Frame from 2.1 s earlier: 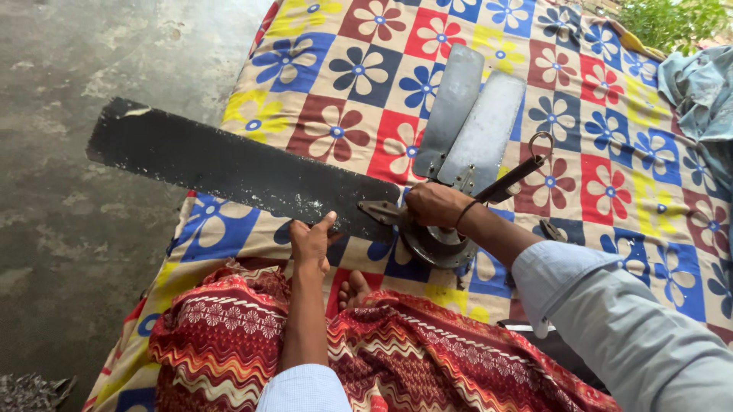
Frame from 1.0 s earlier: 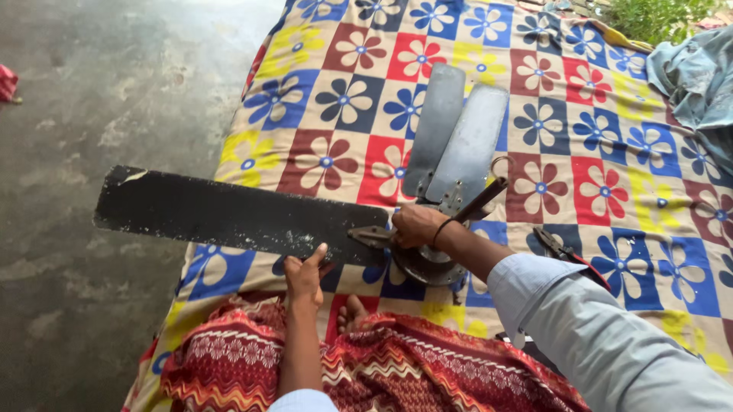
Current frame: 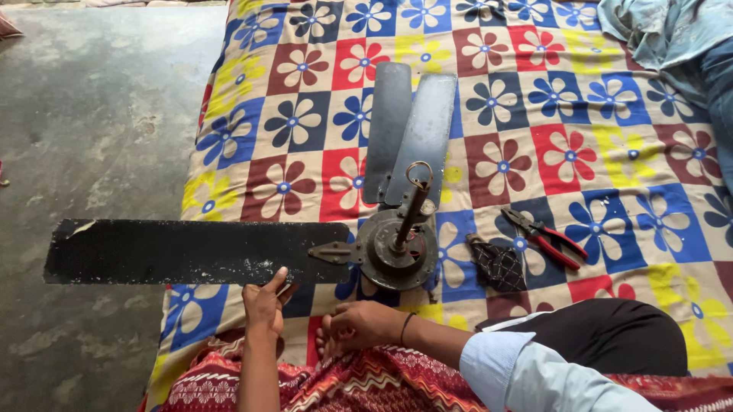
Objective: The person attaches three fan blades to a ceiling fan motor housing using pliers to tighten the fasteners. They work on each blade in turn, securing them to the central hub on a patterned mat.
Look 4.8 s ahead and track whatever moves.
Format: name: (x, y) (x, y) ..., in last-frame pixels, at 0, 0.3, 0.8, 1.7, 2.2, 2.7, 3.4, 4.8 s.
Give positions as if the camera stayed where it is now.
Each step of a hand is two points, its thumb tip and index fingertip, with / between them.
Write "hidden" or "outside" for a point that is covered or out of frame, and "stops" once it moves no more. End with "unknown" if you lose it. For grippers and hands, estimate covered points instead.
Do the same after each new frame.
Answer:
chipped black fan blade: (199, 252) (196, 250) (195, 255) (183, 253) (177, 250) (190, 253) (182, 250) (179, 242)
left hand: (285, 271)/(279, 264) (284, 269)/(276, 261) (280, 270)/(275, 264) (277, 269)/(273, 262) (274, 267)/(272, 263) (274, 265)/(268, 260) (275, 265)/(272, 260) (278, 261)/(268, 251)
right hand: (339, 349)/(332, 338) (331, 340)/(330, 323) (332, 314)/(333, 309) (352, 242)/(354, 242) (359, 242)/(362, 236) (333, 243)/(345, 243) (347, 254)/(352, 245) (424, 287)/(430, 287)

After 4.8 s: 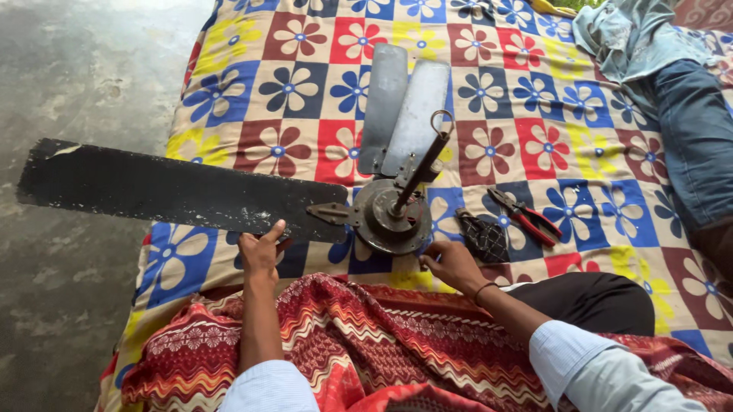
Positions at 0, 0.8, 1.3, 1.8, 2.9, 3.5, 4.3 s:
chipped black fan blade: (186, 193) (187, 193) (181, 205) (181, 209) (185, 208) (182, 204) (184, 210)
right hand: (421, 258)/(426, 259) (391, 254)/(388, 247) (360, 211)/(358, 205) (363, 210)/(357, 208) (364, 215)/(360, 214) (366, 220)/(357, 220) (352, 216)/(372, 220)

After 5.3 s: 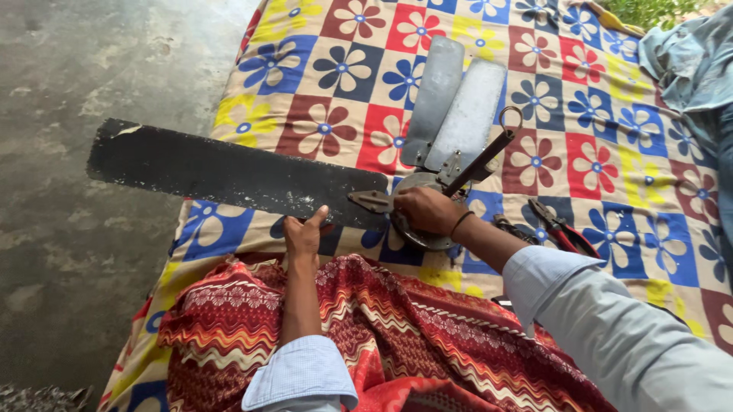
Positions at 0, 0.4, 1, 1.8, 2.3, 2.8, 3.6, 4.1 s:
left hand: (328, 207)/(320, 196) (326, 208)/(319, 198) (327, 208)/(318, 201) (326, 207)/(316, 200) (325, 207)/(314, 198) (324, 208)/(318, 206) (318, 198)/(314, 194) (308, 191)/(314, 197)

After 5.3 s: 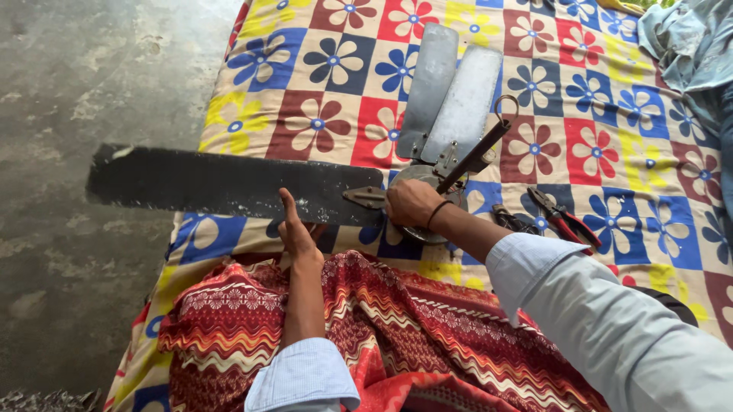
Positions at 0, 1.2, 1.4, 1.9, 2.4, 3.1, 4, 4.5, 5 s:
chipped black fan blade: (236, 187) (243, 194) (241, 193) (244, 189) (236, 192) (239, 193) (244, 183) (242, 145) (243, 141)
glossy grey fan blade: (464, 105) (464, 105) (464, 105) (464, 105) (464, 105) (464, 105) (467, 103) (476, 84) (476, 91)
red-handled pliers: (562, 219) (562, 219) (562, 219) (562, 219) (562, 219) (561, 223) (395, 212) (412, 158) (420, 171)
left hand: (282, 189)/(309, 196) (273, 195)/(301, 212) (271, 196)/(299, 211) (275, 192)/(298, 210) (286, 197)/(295, 211) (341, 208)/(339, 209) (376, 208)/(374, 210) (388, 202)/(386, 197) (390, 201)/(386, 194)
right hand: (392, 203)/(404, 206) (393, 202)/(403, 206) (391, 199)/(397, 207) (395, 206)/(402, 207) (407, 223)/(418, 231) (557, 238)/(564, 226) (412, 222)/(409, 222) (444, 161)/(423, 138) (449, 181)/(432, 157)

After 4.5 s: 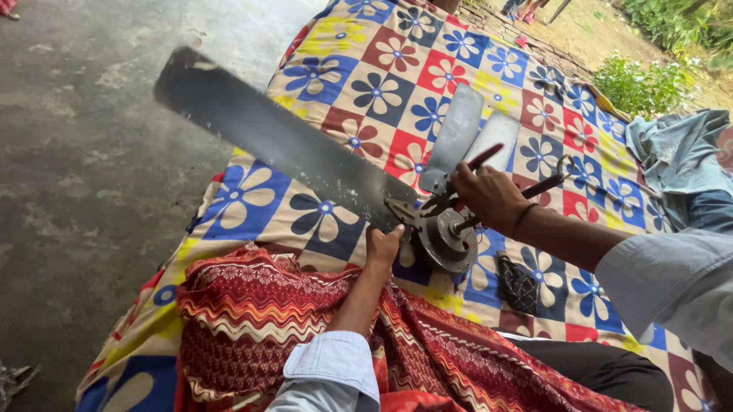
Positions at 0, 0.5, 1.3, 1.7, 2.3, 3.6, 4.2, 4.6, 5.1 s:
chipped black fan blade: (284, 143) (288, 140) (300, 116) (298, 116) (287, 140) (285, 129) (303, 119) (308, 112) (294, 119)
fan motor with downrod: (446, 237) (449, 236) (455, 237) (456, 237) (456, 235) (456, 230) (457, 229) (463, 232) (458, 235)
red-handled pliers: (460, 183) (466, 196) (487, 244) (491, 220) (478, 181) (479, 186) (476, 199) (492, 206) (501, 220)
left hand: (402, 226)/(400, 221) (407, 224)/(402, 218) (419, 226)/(414, 231) (421, 226)/(420, 222) (411, 222)/(406, 213) (417, 219)/(416, 213) (423, 219)/(422, 217) (430, 221)/(429, 218) (423, 225)/(421, 224)
right hand: (469, 197)/(456, 174) (471, 215)/(461, 192) (469, 242)/(489, 251) (482, 218)/(490, 235) (491, 191)/(481, 167) (488, 189)/(478, 172) (493, 201)/(504, 198) (500, 221)/(511, 224) (517, 218)/(520, 209)

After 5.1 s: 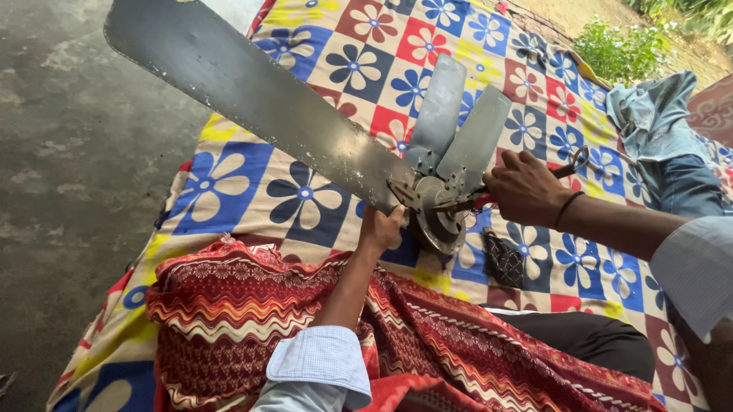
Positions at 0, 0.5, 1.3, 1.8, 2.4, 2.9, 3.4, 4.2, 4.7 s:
chipped black fan blade: (261, 97) (256, 97) (249, 92) (272, 90) (296, 92) (231, 129) (239, 164) (213, 159) (185, 179)
fan motor with downrod: (438, 216) (439, 217) (440, 216) (436, 214) (435, 212) (422, 219) (407, 222) (382, 209) (349, 199)
glossy grey fan blade: (475, 135) (480, 129) (479, 126) (471, 125) (471, 130) (469, 142) (466, 139) (450, 110) (389, 105)
red-handled pliers: (481, 199) (461, 178) (462, 178) (469, 181) (466, 205) (475, 270) (478, 254) hidden hidden
left hand: (402, 207)/(400, 206) (400, 205)/(395, 196) (401, 201)/(399, 199) (406, 202)/(405, 197) (409, 205)/(406, 197) (372, 211)/(369, 202) (349, 215)/(344, 212) (346, 211)/(343, 203) (303, 207)/(309, 209)
right hand: (497, 197)/(499, 187) (477, 189)/(465, 157) (493, 175)/(468, 158) (469, 198)/(478, 171) (477, 218)/(492, 218) (477, 278)/(491, 277) (472, 221)/(482, 217) (429, 169)/(422, 171) (399, 152)/(399, 156)

